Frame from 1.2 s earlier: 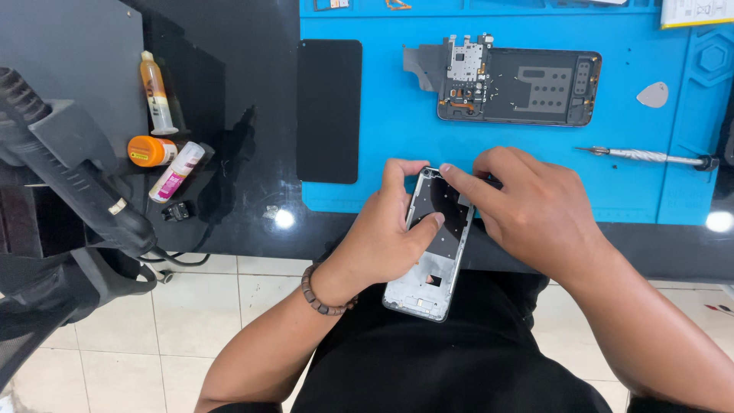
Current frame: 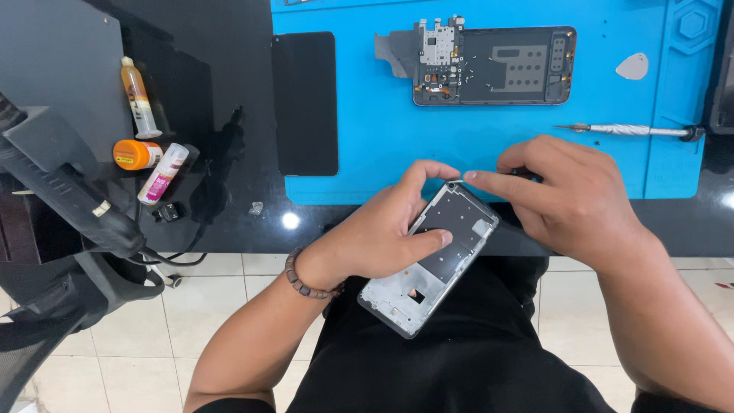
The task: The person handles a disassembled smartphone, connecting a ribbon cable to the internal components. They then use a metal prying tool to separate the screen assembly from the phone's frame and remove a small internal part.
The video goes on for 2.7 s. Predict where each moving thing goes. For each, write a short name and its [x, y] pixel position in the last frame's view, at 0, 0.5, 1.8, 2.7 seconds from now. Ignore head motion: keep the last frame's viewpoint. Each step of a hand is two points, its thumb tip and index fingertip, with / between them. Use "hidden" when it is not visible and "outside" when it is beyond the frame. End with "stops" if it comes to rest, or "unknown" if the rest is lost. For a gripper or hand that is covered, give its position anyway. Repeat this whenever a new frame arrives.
silver and black phone frame with screen assembly: [429, 259] [430, 261] [414, 173] [414, 172]
thin metal prying tool: [516, 174] [517, 196] [623, 187] [499, 177]
left hand: [449, 233]/[456, 180] [450, 233]/[468, 192] [413, 177]/[391, 136] [408, 169]/[376, 110]
right hand: [512, 168]/[471, 179] [493, 195]/[485, 176] [651, 202]/[591, 168] [545, 183]/[510, 175]

